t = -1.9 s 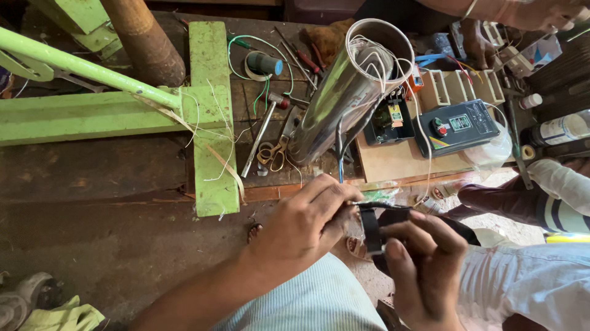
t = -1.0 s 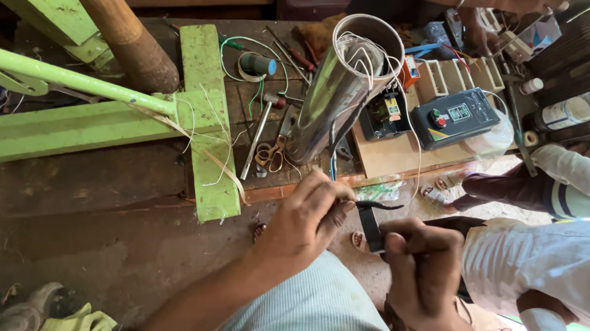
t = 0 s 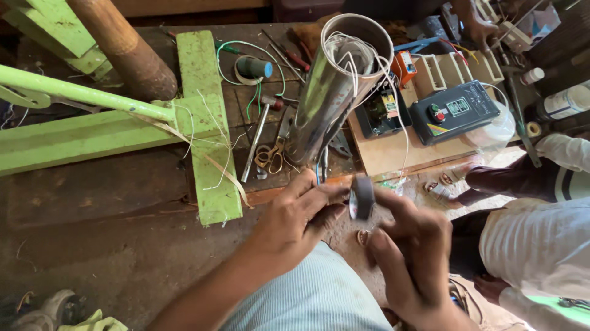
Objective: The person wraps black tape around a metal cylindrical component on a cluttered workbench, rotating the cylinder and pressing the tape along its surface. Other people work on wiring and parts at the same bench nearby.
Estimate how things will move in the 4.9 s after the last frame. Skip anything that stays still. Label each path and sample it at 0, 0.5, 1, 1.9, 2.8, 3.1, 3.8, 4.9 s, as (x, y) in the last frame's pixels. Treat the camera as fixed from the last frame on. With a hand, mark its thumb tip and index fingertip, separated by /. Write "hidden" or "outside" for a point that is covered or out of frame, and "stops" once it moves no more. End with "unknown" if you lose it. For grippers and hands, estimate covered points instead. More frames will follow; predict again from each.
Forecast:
black tape roll: (361, 198) (342, 178) (344, 165) (334, 164) (335, 164) (324, 143) (344, 139) (331, 151)
bundle of motor lead wires: (321, 177) (311, 167) (303, 160) (302, 159) (303, 161) (298, 152) (298, 155) (301, 156)
left hand: (335, 217)/(341, 194) (333, 206)/(330, 187) (332, 195)/(317, 189) (334, 185)/(328, 175) (340, 191)/(333, 169) (343, 169)/(332, 159) (340, 175)/(329, 160) (344, 172)/(329, 169)
right hand: (380, 238)/(399, 214) (358, 206)/(363, 208) (374, 207)/(392, 206) (383, 195)/(402, 197) (361, 195)/(368, 181) (381, 170)/(395, 154) (376, 180)/(379, 161) (348, 175)/(356, 162)

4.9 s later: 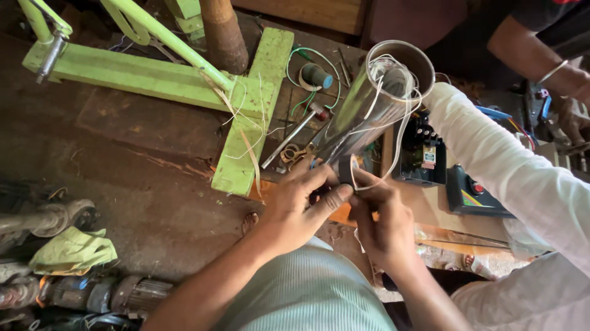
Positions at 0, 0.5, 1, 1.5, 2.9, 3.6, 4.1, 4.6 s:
black tape roll: (348, 173) (348, 167) (361, 201) (348, 213) (415, 213) (336, 240) (335, 244) (340, 229)
bundle of motor lead wires: (318, 164) (315, 160) (316, 160) (312, 165) (294, 200) (316, 209) (317, 213) (324, 203)
left hand: (350, 195)/(339, 187) (347, 196)/(338, 186) (351, 192)/(341, 182) (337, 190)/(340, 189) (306, 217)/(298, 206) (318, 227)/(321, 212) (316, 230)/(322, 212) (322, 226)/(340, 195)
right hand: (355, 202)/(368, 193) (384, 211)/(391, 190) (349, 204)/(367, 179) (350, 226)/(352, 218) (455, 218)/(408, 198) (328, 258)/(332, 249) (329, 263)/(333, 253) (343, 243)/(345, 239)

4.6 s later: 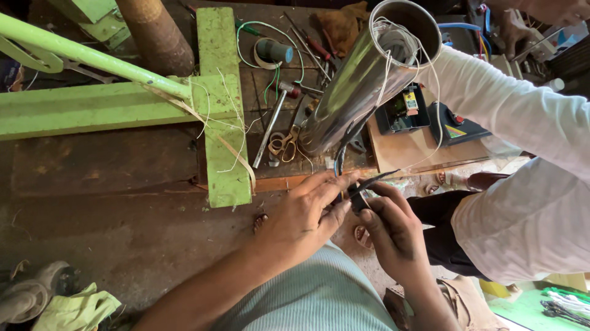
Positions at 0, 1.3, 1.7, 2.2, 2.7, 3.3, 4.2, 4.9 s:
black tape roll: (359, 200) (363, 178) (359, 177) (361, 183) (349, 169) (362, 217) (355, 204) (365, 202)
bundle of motor lead wires: (343, 184) (349, 176) (342, 174) (345, 175) (337, 172) (334, 179) (327, 165) (326, 160)
left hand: (348, 206)/(357, 171) (353, 203)/(338, 170) (350, 199)/(334, 167) (356, 212)/(351, 178) (355, 188)/(331, 162) (344, 199)/(330, 165) (330, 201)/(336, 184) (341, 189)/(342, 182)
right hand: (366, 213)/(365, 208) (375, 205)/(407, 158) (369, 194)/(379, 193) (384, 223)/(399, 190) (359, 198)/(377, 193) (377, 217)/(382, 214) (366, 208)/(374, 210) (373, 199)/(382, 196)

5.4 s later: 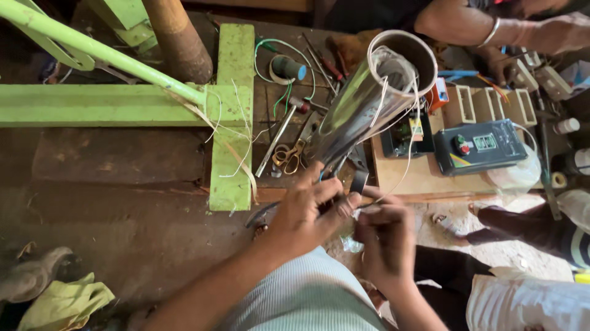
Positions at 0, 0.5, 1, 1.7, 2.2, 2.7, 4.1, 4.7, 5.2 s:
black tape roll: (359, 182) (360, 176) (348, 171) (362, 174) (360, 169) (369, 178) hidden hidden hidden
left hand: (356, 206)/(334, 204) (351, 207)/(342, 196) (348, 191)/(332, 188) (354, 194)/(342, 188) (361, 192)/(346, 192) (356, 200)/(351, 185) (340, 198)/(328, 185) (321, 155)/(307, 123) (369, 153)/(379, 51)
right hand: (367, 218)/(383, 213) (392, 208)/(405, 196) (362, 202)/(368, 198) (364, 199)/(375, 194) (380, 197)/(392, 187) (402, 195)/(408, 178) (370, 225)/(368, 225) (354, 154)/(360, 128) (328, 170)/(363, 127)

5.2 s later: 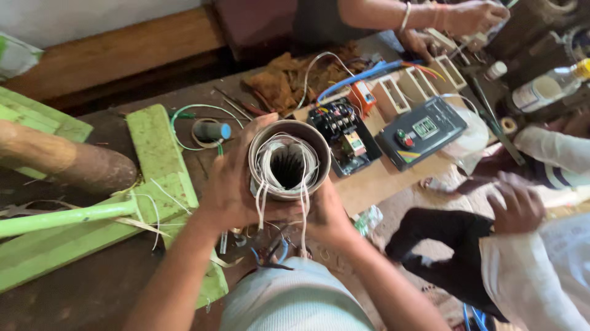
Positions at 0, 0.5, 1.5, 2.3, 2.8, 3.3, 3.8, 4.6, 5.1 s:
steel cylindrical motor housing: (288, 170) (279, 165) (282, 158) stops
bundle of motor lead wires: (275, 250) (261, 237) (228, 191) (229, 246) (234, 277) (246, 304) (220, 301) (220, 284) (237, 265)
left hand: (306, 211)/(270, 114) (268, 242)/(277, 209) (245, 179)/(225, 190) (229, 270)/(226, 263) (240, 277)/(247, 271) (246, 289)/(269, 291) (217, 315)/(222, 301) (214, 303)/(226, 307) (232, 291)/(246, 310)
right hand: (287, 218)/(301, 166) (325, 175)/(310, 155) (321, 182)/(306, 165) (272, 246)/(217, 230) (282, 237)/(245, 246) (274, 283)/(244, 277) (245, 297)/(221, 282) (180, 235)/(227, 235) (293, 215)/(308, 217)

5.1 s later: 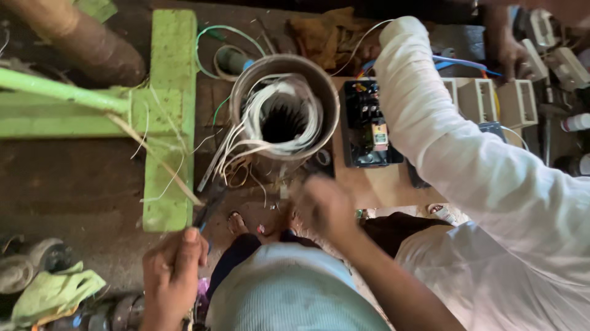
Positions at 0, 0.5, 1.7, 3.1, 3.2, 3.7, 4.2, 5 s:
black tape roll: (323, 158) (318, 158) (237, 225) (202, 199) (205, 196) (199, 205) (228, 236) (172, 209)
bundle of motor lead wires: (206, 210) (205, 206) (235, 216) (248, 196) (248, 194) (242, 206) (237, 204) (230, 194)
left hand: (192, 232)/(200, 254) (191, 229)/(188, 241) (226, 238)/(216, 200) (226, 214)/(228, 213) (227, 206)/(235, 198) (226, 232)/(229, 213) (219, 219)/(221, 198) (213, 216)/(214, 200)
right hand: (282, 186)/(296, 194) (315, 171)/(321, 161) (258, 234)/(262, 221) (272, 224)/(270, 201) (284, 215)/(287, 204) (255, 244)/(261, 222) (268, 225)/(283, 219) (228, 231)/(233, 210)

